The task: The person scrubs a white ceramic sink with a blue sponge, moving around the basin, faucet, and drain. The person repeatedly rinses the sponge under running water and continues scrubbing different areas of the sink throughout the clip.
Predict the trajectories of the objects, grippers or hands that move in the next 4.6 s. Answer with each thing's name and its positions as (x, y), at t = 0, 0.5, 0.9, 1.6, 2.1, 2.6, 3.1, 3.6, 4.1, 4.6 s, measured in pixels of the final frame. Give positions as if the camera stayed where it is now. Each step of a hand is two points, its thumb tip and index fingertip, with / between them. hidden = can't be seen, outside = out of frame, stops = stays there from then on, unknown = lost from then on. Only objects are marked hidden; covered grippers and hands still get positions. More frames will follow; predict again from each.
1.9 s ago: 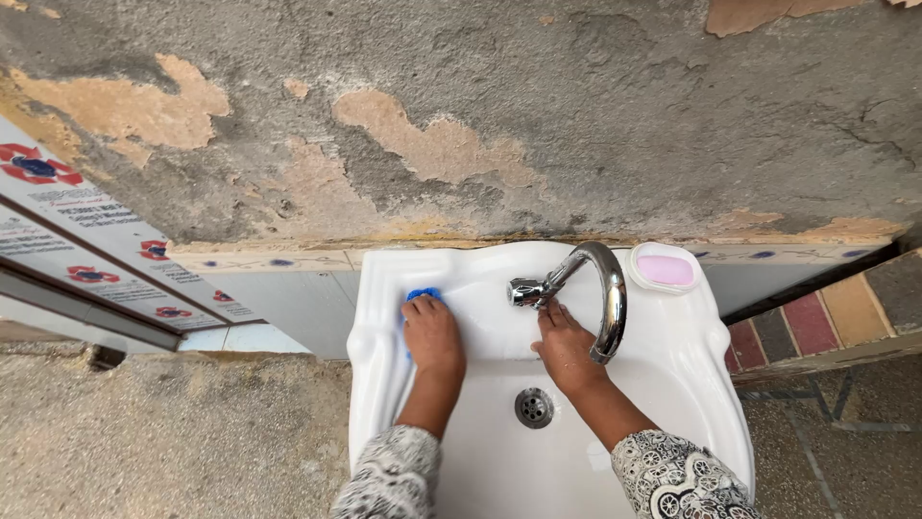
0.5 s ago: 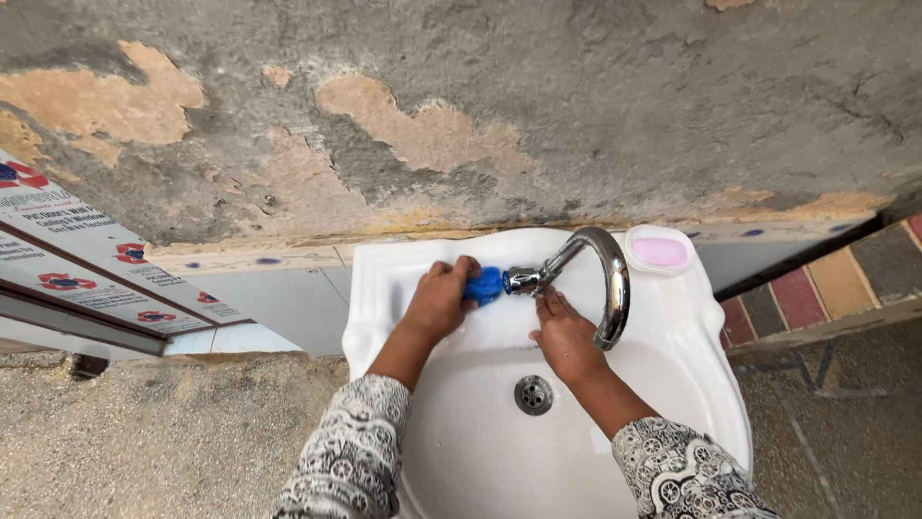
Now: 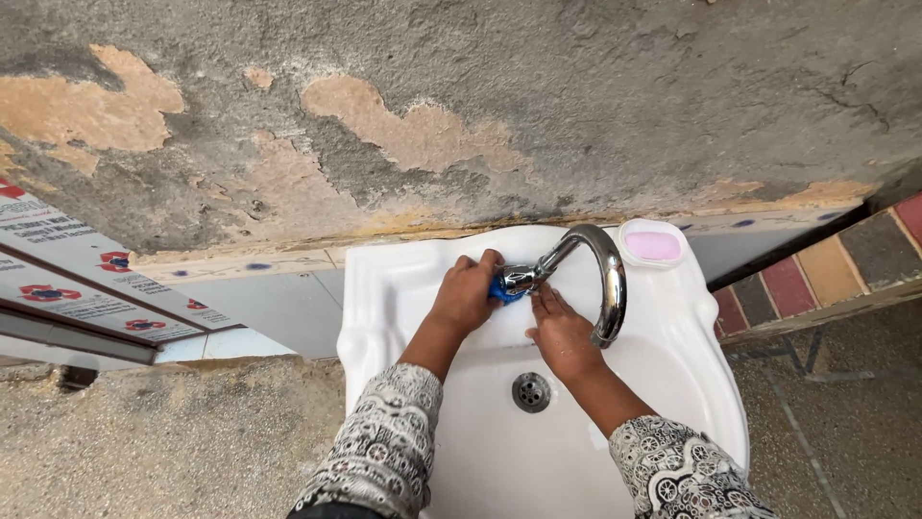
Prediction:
blue sponge: (501, 288) (490, 311) (431, 311) (494, 339) (559, 384) (565, 359) (613, 328) (561, 285) (569, 283) (604, 277)
left hand: (496, 304)/(499, 264) (478, 345)/(490, 311) (435, 341)/(426, 306) (490, 339)/(484, 325) (549, 355)/(552, 367) (558, 354)/(538, 355) (500, 371)/(501, 357) (480, 365)/(467, 332) (477, 365)/(468, 319) (472, 364)/(467, 319)
right hand: (531, 333)/(536, 293) (536, 338)/(544, 305) (587, 339)/(590, 329) (567, 338)/(564, 312) (576, 363)/(563, 356) (565, 388)/(566, 332) (632, 317)/(598, 308) (568, 312)/(564, 285) (577, 294)/(581, 275) (600, 297)/(604, 268)

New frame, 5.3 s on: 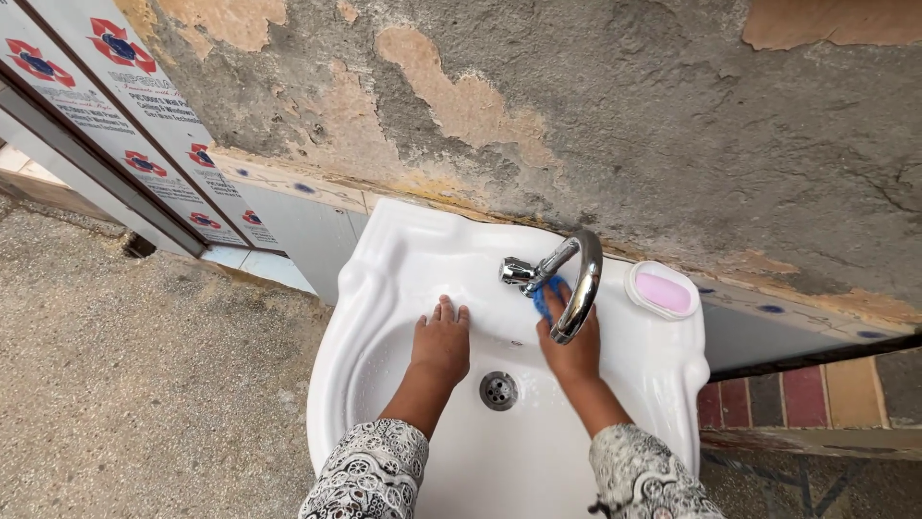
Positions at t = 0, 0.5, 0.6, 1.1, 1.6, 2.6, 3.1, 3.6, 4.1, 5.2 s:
blue sponge: (549, 296) (601, 296) (552, 299) (604, 305) (635, 332) (584, 327) (660, 361) (693, 362) (670, 369) (508, 314)
right hand: (547, 323)/(548, 290) (579, 322)/(583, 299) (555, 332)/(555, 302) (591, 322)/(604, 296) (623, 349)/(637, 325) (574, 356)/(576, 318) (658, 383)/(668, 352) (690, 376)/(701, 350) (656, 399)/(660, 361) (511, 338)/(517, 305)

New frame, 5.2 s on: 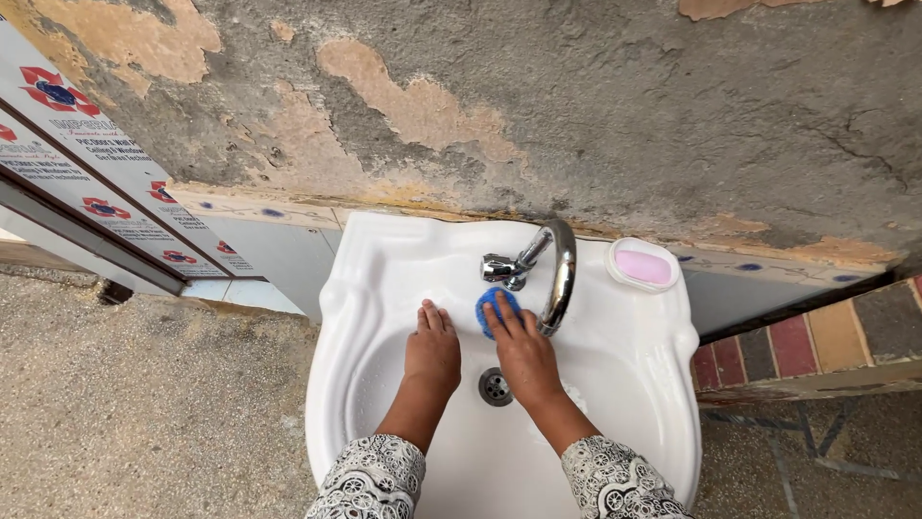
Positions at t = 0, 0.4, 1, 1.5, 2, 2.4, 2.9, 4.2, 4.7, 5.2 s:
blue sponge: (497, 310) (582, 319) (547, 335) (491, 327) (449, 329) (521, 329) (592, 353) (447, 277) (463, 312) (461, 326)
left hand: (444, 357)/(438, 308) (439, 358)/(444, 311) (361, 367)/(378, 321) (370, 374)/(382, 326) (387, 375)/(388, 329) (391, 379)/(399, 324) (396, 376)/(403, 317) (399, 379)/(406, 324) (396, 384)/(403, 333) (396, 381)/(403, 335)
right hand: (503, 333)/(505, 299) (569, 340)/(585, 310) (536, 352)/(556, 324) (494, 361)/(493, 318) (463, 363)/(448, 321) (515, 345)/(526, 315) (576, 358)/(588, 330) (445, 301)/(441, 269) (470, 343)/(463, 306) (475, 359)/(458, 319)

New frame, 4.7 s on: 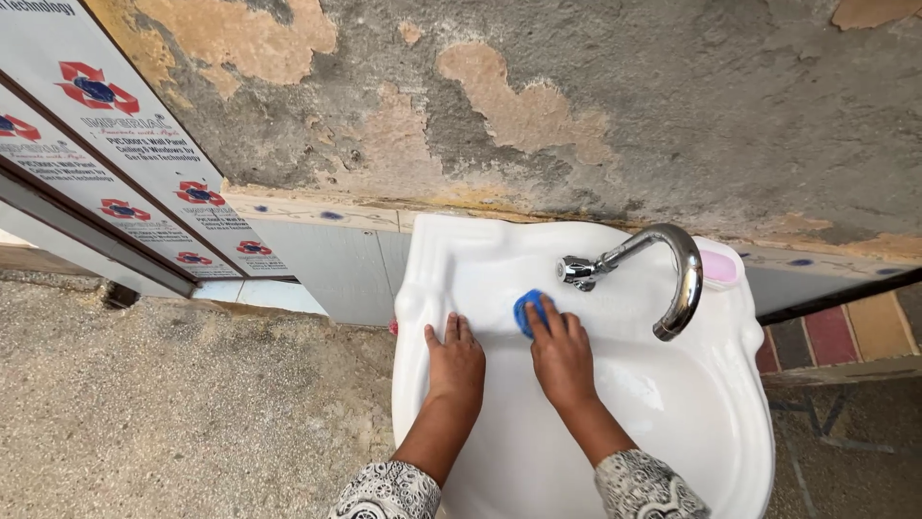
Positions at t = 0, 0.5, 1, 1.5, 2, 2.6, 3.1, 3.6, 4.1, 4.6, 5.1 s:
blue sponge: (532, 311) (529, 326) (613, 329) (581, 306) (593, 294) (600, 296) (597, 290) (599, 295) (598, 286) (600, 274) (595, 271)
right hand: (539, 342)/(532, 305) (544, 358)/(527, 319) (614, 328)/(630, 304) (584, 301)/(595, 288) (590, 287)/(615, 279) (591, 287)/(617, 269) (594, 276)/(622, 267) (597, 284)/(617, 265) (592, 276)/(623, 255) (587, 265)/(630, 253) (587, 259)/(614, 243)

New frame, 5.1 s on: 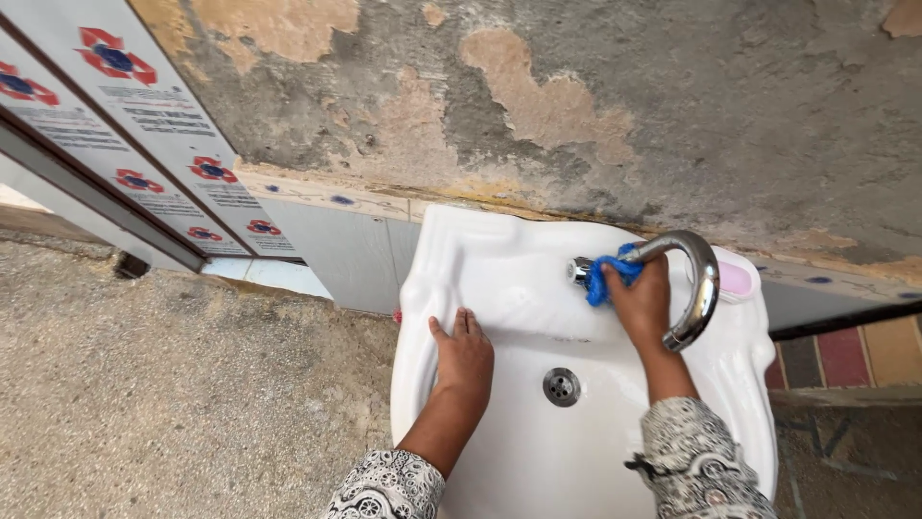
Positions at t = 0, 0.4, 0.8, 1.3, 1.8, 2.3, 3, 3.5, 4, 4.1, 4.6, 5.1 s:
blue sponge: (611, 274) (612, 275) (610, 269) (619, 286) (615, 284) (607, 296) (609, 295) (594, 298) (603, 302) (631, 310) (588, 301) (585, 300)
left hand: (472, 382)/(476, 327) (471, 380)/(475, 322) (476, 372)/(476, 323) (481, 370)/(477, 326) (481, 365)/(478, 323) (485, 364)/(480, 321) (511, 357)/(510, 309) stops
right hand: (604, 262)/(632, 246) (604, 268)/(640, 256) (604, 258)/(647, 255) (611, 283)/(634, 262) (627, 275)/(650, 262) (617, 279)/(629, 263) (618, 278)/(627, 262) (603, 279)/(626, 275) (613, 287)/(626, 270) (632, 296)/(639, 278) (587, 330)/(584, 299) (586, 328)/(575, 298)

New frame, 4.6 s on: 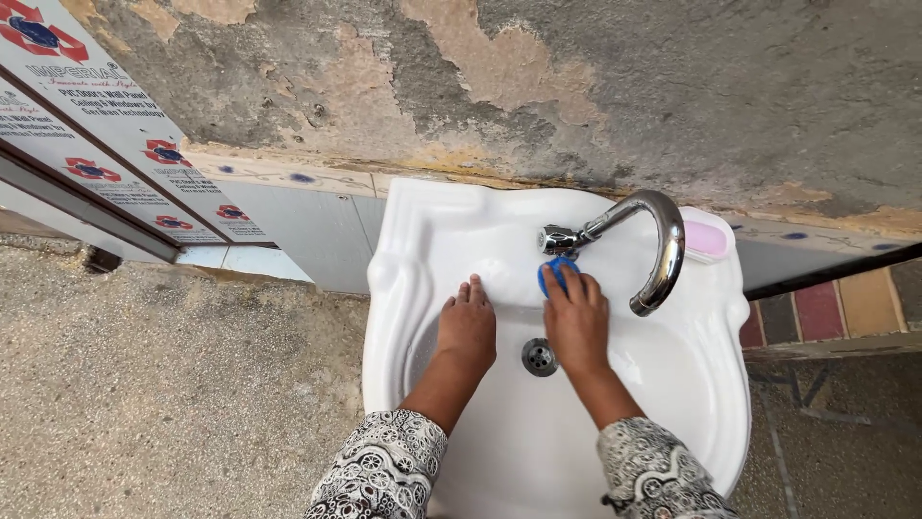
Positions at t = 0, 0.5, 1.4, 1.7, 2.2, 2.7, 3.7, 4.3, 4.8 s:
blue sponge: (558, 275) (554, 275) (638, 291) (540, 280) (632, 286) (644, 273) (601, 250) (553, 283) (598, 288)
right hand: (558, 305)/(553, 274) (556, 303)/(544, 273) (628, 311)/(643, 284) (541, 310)/(533, 276) (622, 301)/(629, 277) (637, 293)/(646, 267) (607, 266)/(610, 241) (561, 312)/(576, 280) (582, 312)/(607, 275)

